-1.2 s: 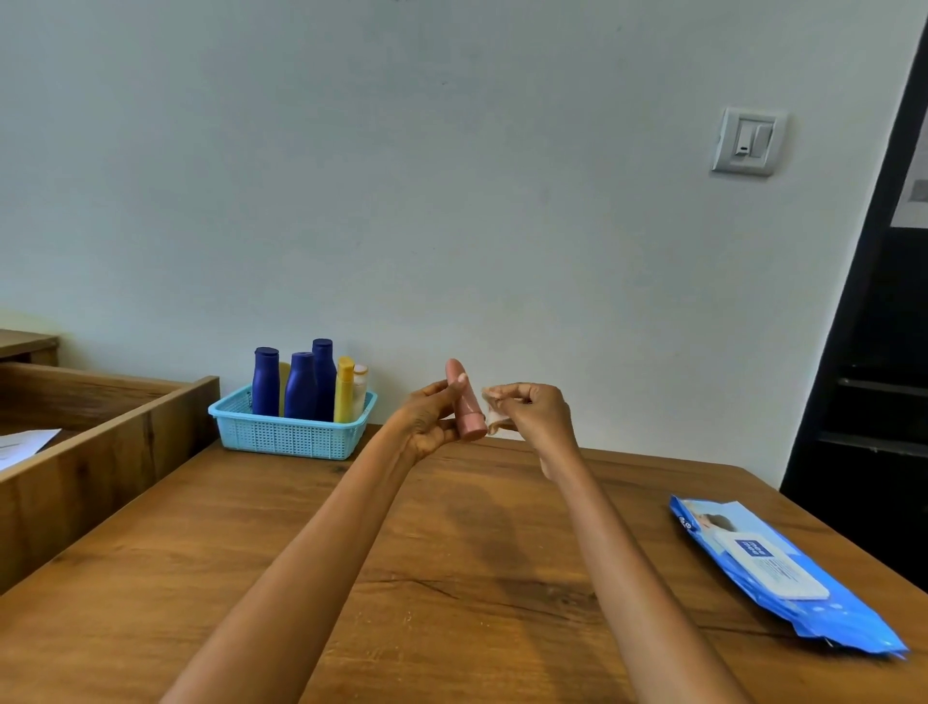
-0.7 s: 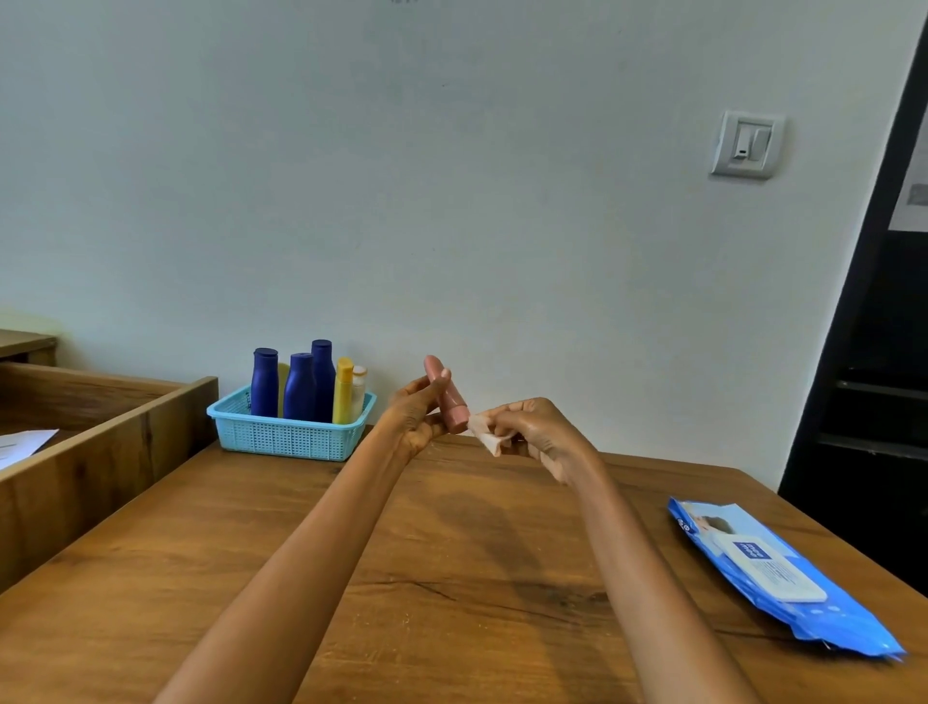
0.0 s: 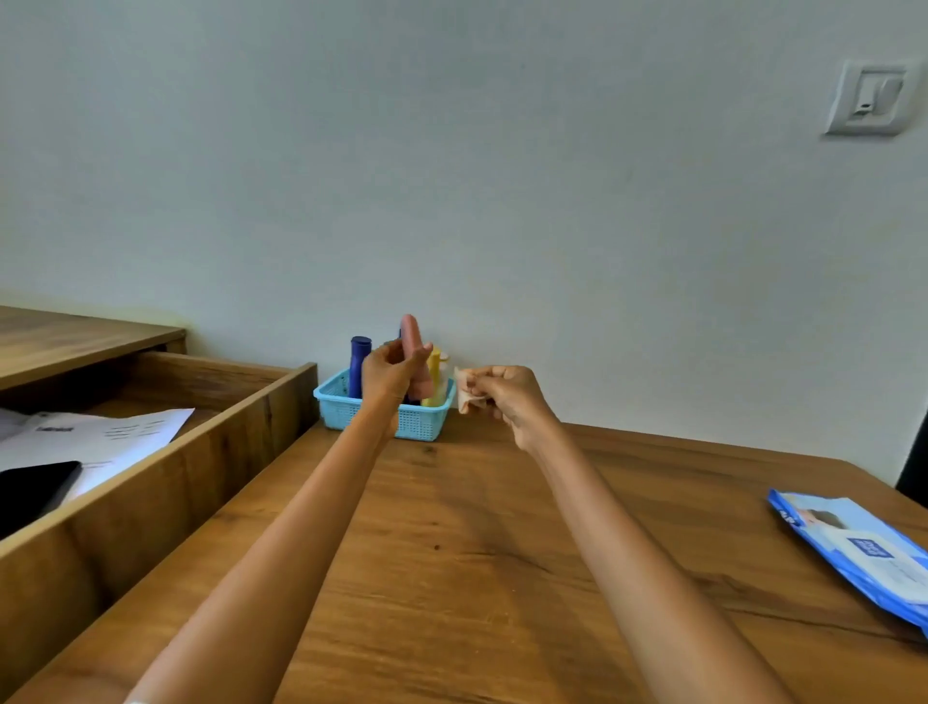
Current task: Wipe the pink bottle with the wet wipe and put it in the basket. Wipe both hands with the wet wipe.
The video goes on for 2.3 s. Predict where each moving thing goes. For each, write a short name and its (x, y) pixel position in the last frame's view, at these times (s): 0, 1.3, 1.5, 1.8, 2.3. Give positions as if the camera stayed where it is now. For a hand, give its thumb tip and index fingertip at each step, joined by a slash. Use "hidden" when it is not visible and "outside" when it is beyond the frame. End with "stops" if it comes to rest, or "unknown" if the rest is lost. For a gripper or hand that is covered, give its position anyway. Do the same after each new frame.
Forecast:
pink bottle: (415, 357) (336, 386) (338, 388) (343, 392) hidden
crumpled white wet wipe: (467, 389) (423, 398) (436, 395) (541, 409) outside
left hand: (428, 345)/(413, 343) (344, 382)/(316, 365) (362, 355)/(342, 334) (535, 418)/(541, 389) outside
right hand: (468, 382)/(461, 381) (422, 400)/(419, 390) (440, 409)/(428, 394) (539, 404)/(538, 403) outside

